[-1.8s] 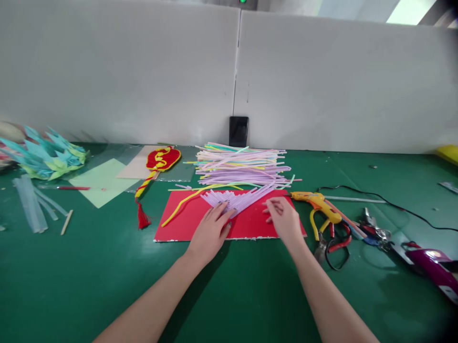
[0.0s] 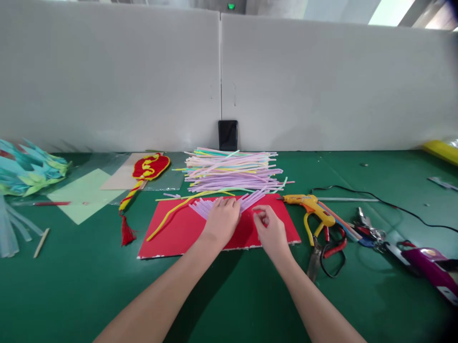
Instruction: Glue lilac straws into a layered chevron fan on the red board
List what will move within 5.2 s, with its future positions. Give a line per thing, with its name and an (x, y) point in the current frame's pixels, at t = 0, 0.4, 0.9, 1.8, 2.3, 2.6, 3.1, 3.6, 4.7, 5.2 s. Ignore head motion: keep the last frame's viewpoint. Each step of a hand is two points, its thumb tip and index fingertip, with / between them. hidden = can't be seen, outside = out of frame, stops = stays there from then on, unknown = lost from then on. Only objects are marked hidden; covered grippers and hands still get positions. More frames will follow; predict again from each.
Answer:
lilac straw chevron fan: (242, 203) (242, 203) (225, 180) (225, 189) (224, 192) (226, 191) (226, 191) (225, 191) (230, 214) (232, 233)
left hand: (236, 212)/(239, 210) (231, 213)/(240, 207) (214, 180)/(217, 171) (218, 183)/(218, 173) (217, 184)/(218, 173) (218, 186)/(218, 172) (218, 186)/(218, 173) (219, 185)/(218, 173) (227, 201)/(232, 191) (238, 225)/(245, 220)
right hand: (255, 214)/(253, 212) (254, 215)/(250, 213) (253, 215)/(250, 214) (253, 216)/(248, 214) (253, 216)/(248, 214) (253, 217)/(248, 215) (252, 217)/(248, 214) (252, 216)/(248, 215) (268, 202)/(260, 204) (264, 203)/(261, 208)

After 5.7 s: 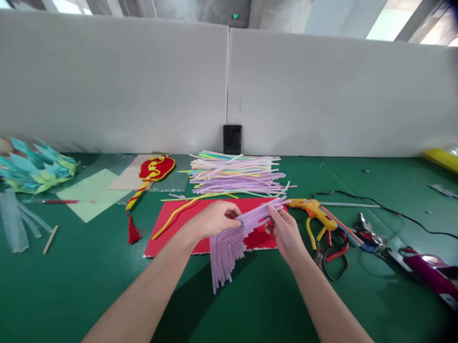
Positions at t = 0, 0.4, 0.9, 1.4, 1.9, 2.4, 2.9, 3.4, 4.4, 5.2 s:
lilac straw chevron fan: (234, 233) (229, 230) (228, 228) (227, 228) (227, 228) (227, 228) (225, 227) stops
left hand: (240, 225)/(243, 223) (239, 219)/(240, 219) (239, 215)/(239, 218) (239, 215)/(237, 219) (238, 214)/(237, 219) (238, 215)/(237, 218) (236, 213)/(234, 216) stops

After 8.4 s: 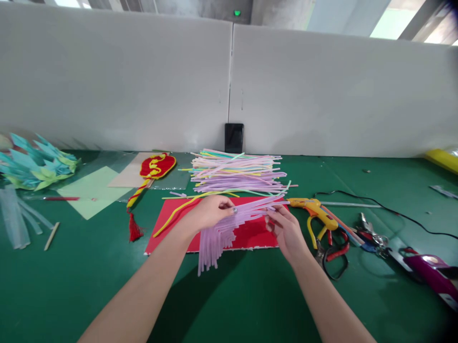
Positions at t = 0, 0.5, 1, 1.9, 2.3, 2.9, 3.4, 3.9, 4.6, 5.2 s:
lilac straw chevron fan: (225, 224) (225, 229) (221, 237) (221, 238) (221, 238) (220, 240) (220, 240) (222, 241) stops
left hand: (237, 211)/(235, 214) (241, 211)/(236, 219) (243, 220)/(239, 223) (249, 217)/(244, 221) (250, 216)/(241, 220) (250, 221)/(245, 223) (251, 221)/(245, 225) (252, 222)/(246, 225) (257, 224)/(250, 228) (257, 224)/(251, 229)
right hand: (268, 210)/(271, 208) (265, 210)/(269, 209) (264, 211)/(267, 209) (261, 213)/(262, 213) (268, 208)/(261, 214) (268, 213)/(264, 217) (269, 213)/(264, 216) (268, 210)/(267, 208) stops

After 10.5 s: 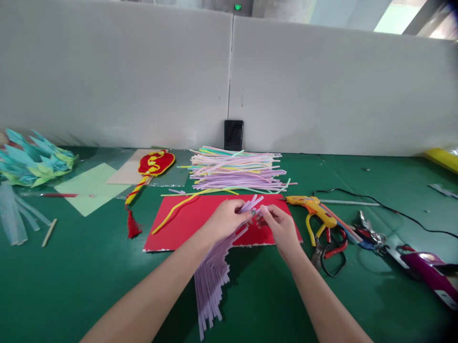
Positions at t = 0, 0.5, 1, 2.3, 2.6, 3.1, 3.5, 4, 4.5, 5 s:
left hand: (253, 212)/(249, 219) (254, 217)/(251, 222) (256, 214)/(249, 220) (255, 213)/(250, 220) (255, 214)/(250, 222) (256, 215)/(251, 223) (255, 214)/(250, 222) (257, 215)/(251, 223) (257, 215)/(258, 222) (262, 214)/(260, 222)
right hand: (261, 208)/(258, 216) (263, 208)/(260, 213) (260, 210)/(257, 217) (264, 213)/(259, 212) (265, 209)/(264, 208) (266, 208)/(266, 207) (266, 208)/(266, 211) (269, 204)/(269, 209) (272, 205)/(270, 208) (266, 209)/(265, 211)

